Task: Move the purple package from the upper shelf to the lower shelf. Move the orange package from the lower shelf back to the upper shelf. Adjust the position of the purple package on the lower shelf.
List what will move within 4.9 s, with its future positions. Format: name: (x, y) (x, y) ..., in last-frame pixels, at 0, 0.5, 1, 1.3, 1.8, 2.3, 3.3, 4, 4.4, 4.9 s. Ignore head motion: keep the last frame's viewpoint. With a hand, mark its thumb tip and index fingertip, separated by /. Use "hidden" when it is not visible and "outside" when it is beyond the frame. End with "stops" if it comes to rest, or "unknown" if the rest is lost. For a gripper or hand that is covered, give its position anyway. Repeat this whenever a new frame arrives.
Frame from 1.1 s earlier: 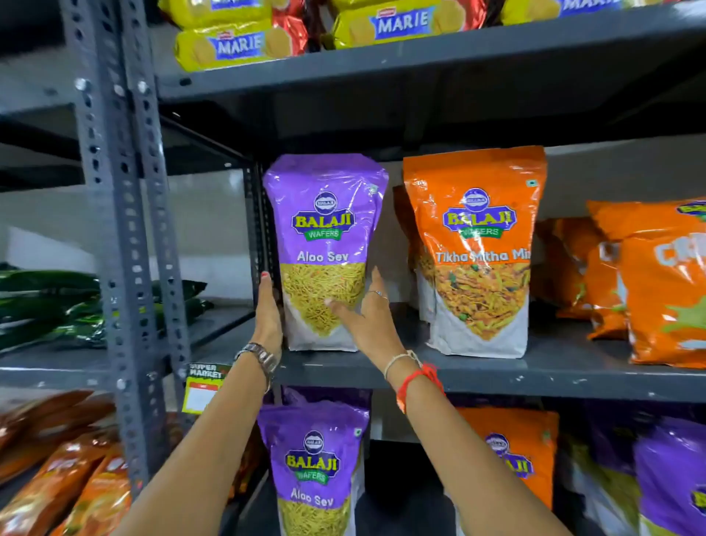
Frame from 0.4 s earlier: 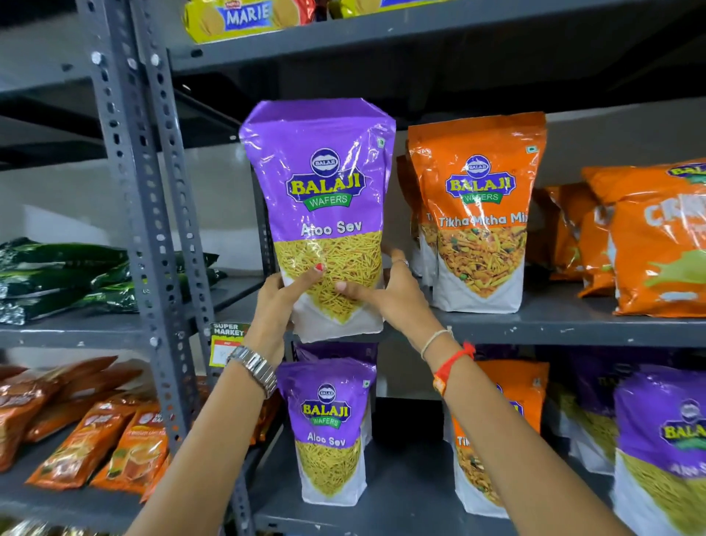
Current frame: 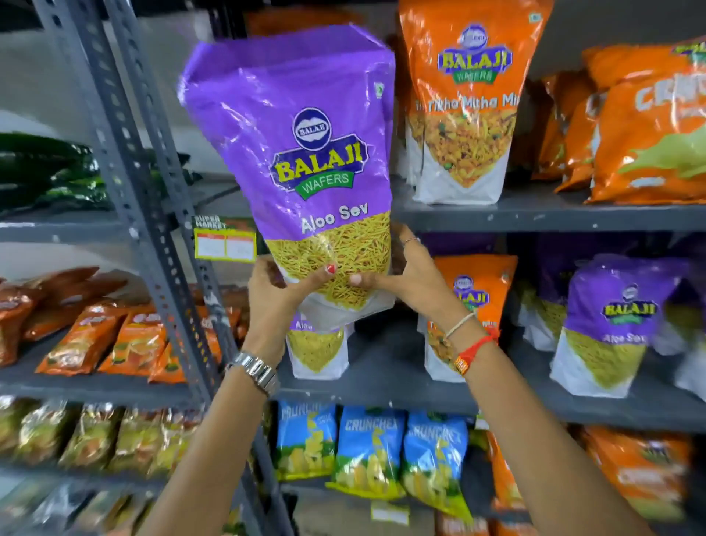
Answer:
purple Balaji Aloo Sev package: (309, 182) (363, 316) (372, 314) stops
orange Balaji Tikha Mitha Mix package: (469, 309) (469, 309) (469, 309) (464, 305) (458, 310) (472, 321) (326, 92) (299, 106) (303, 193) (303, 193)
left hand: (337, 274)/(301, 255) (377, 375)/(341, 344) (388, 361)/(346, 349) (419, 377)/(404, 359) (450, 351)/(430, 333) (448, 372)/(428, 351) (299, 138)/(296, 124) (277, 148)/(273, 139) (280, 215)/(274, 206) (360, 361)/(344, 356)
right hand: (346, 280)/(369, 232) (381, 382)/(391, 341) (389, 371)/(398, 341) (459, 353)/(478, 344) (459, 362)/(482, 340) (463, 383)/(494, 365) (312, 140)/(364, 132) (288, 151)/(330, 142) (384, 222)/(400, 211) (380, 333)/(404, 330)

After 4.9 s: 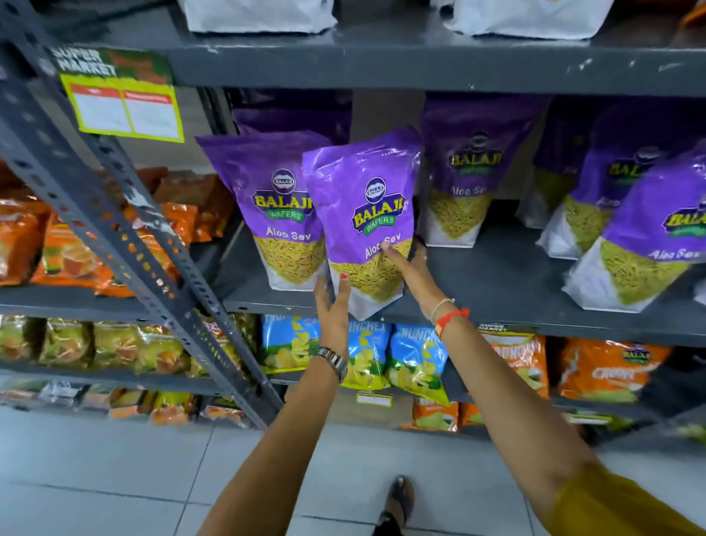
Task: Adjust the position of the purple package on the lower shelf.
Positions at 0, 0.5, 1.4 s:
purple Balaji Aloo Sev package: (367, 223) (414, 208) (472, 215)
left hand: (349, 278)/(329, 270) (392, 246)/(370, 242) (440, 256)/(426, 242)
right hand: (375, 244)/(404, 238) (418, 235)/(428, 229) (505, 254)/(493, 253)

